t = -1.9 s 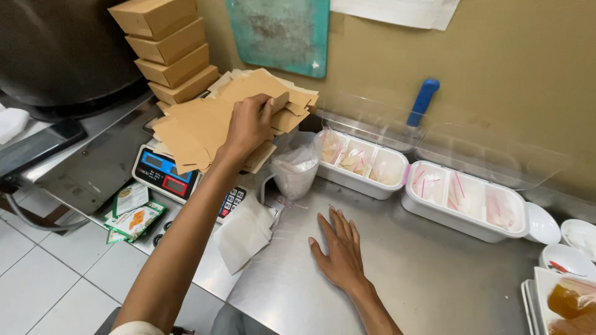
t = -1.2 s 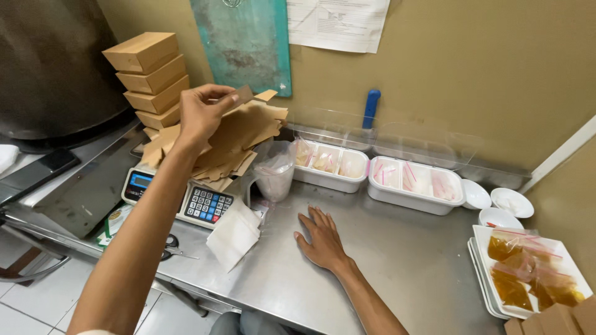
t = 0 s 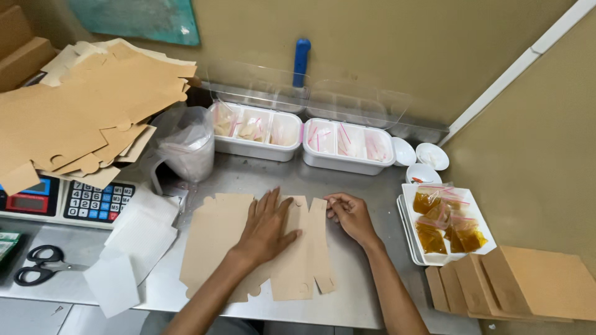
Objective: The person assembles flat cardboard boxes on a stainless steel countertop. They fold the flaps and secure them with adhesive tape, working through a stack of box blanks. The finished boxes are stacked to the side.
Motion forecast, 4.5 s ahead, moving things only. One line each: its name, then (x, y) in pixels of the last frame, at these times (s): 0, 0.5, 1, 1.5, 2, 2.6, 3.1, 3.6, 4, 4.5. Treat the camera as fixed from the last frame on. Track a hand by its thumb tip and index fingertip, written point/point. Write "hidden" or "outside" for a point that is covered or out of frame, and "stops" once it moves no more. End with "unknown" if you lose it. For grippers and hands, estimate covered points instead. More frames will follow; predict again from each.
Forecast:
flat brown cardboard box blank: (258, 246) (256, 248) (251, 225) (248, 219) (246, 217) (246, 218) (247, 218) (247, 220) stops
left hand: (299, 233)/(291, 201) (299, 243)/(291, 206) (299, 233)/(293, 181) (298, 218)/(295, 175) (292, 222)/(286, 175) (292, 222)/(285, 175) (293, 224)/(285, 177) (295, 226)/(287, 175) (295, 229)/(287, 177) (294, 247)/(286, 182)
right hand: (332, 201)/(325, 200) (325, 198)/(316, 206) (310, 195)/(316, 206) (308, 201)/(302, 204) (307, 200)/(306, 181) (301, 219)/(298, 182) (297, 235)/(293, 187) (291, 249)/(293, 185) (289, 256)/(290, 187) (282, 265)/(282, 203)

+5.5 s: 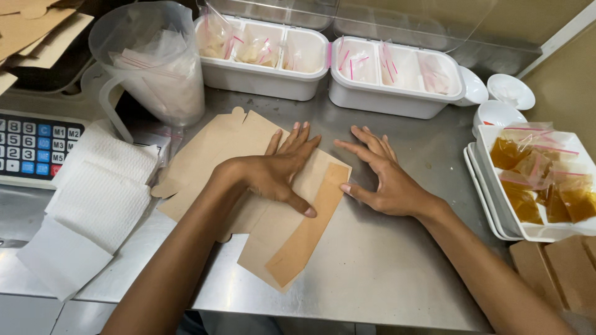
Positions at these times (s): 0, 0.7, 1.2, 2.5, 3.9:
right hand: (342, 189)/(335, 144) (327, 216)/(322, 155) (315, 232)/(313, 160) (359, 160)/(360, 144) (320, 235)/(323, 227)

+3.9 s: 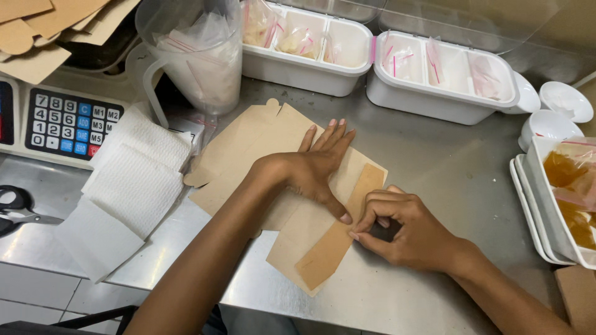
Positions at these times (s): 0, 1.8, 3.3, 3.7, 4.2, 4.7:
left hand: (356, 233)/(352, 134) (353, 229)/(353, 131) (350, 228)/(348, 131) (346, 226)/(351, 131) (353, 233)/(350, 135) (353, 234)/(350, 135)

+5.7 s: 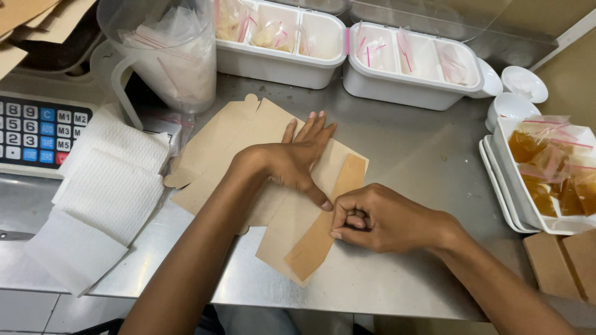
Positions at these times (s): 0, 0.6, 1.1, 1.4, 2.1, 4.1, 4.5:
flat brown cardboard box blank: (268, 186) (267, 186) (268, 187) (267, 188) (264, 187) (289, 180) (305, 185)
right hand: (338, 237)/(347, 239) (323, 260)/(337, 258) (374, 158)/(374, 156) (371, 169)/(371, 165) (349, 215)/(353, 212) (327, 256)/(340, 238) (385, 127)/(388, 143)

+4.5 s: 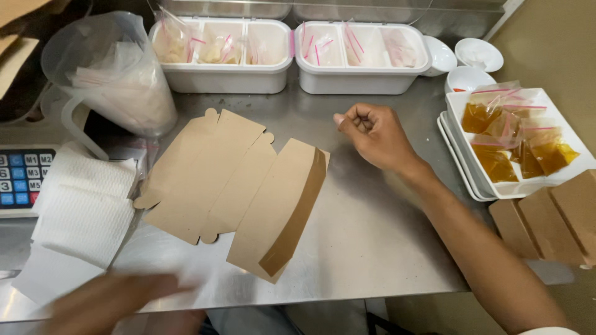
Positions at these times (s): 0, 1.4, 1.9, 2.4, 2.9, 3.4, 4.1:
flat brown cardboard box blank: (235, 191) (274, 205) (274, 194) (270, 196) (260, 186) stops
left hand: outside/(245, 236) (285, 295)/(275, 243) (303, 233)/(303, 222) (311, 221)/(309, 132) (304, 222)/(308, 134) stops
right hand: (335, 121)/(341, 135) (307, 183)/(304, 190) (310, 185)/(311, 183) (318, 184)/(320, 180) (317, 206)/(327, 207) (323, 228)/(332, 228) (318, 187)/(326, 188)

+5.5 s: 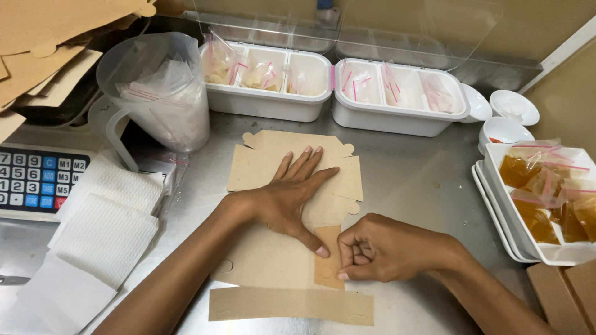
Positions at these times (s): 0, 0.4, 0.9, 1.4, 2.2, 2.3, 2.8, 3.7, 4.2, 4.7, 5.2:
flat brown cardboard box blank: (292, 223) (292, 224) (292, 225) (291, 221) (291, 222) (291, 221) (290, 223) (298, 224) (315, 221) (313, 221) (315, 215)
left hand: (323, 260)/(339, 168) (324, 260)/(338, 169) (326, 261)/(339, 169) (325, 261)/(340, 170) (325, 261)/(339, 170) (324, 261)/(339, 169) (324, 261)/(339, 170) (332, 255)/(334, 167) (340, 217)/(337, 175) (263, 285)/(318, 180) (304, 245)/(326, 177)
right hand: (337, 279)/(354, 277) (337, 285)/(358, 283) (328, 237)/(343, 241) (334, 219)/(344, 225) (335, 222)/(344, 225) (337, 224)/(347, 227) (336, 228)/(348, 230) (325, 275)/(337, 255) (340, 220)/(382, 228) (322, 229)/(356, 239) (322, 226)/(344, 242)

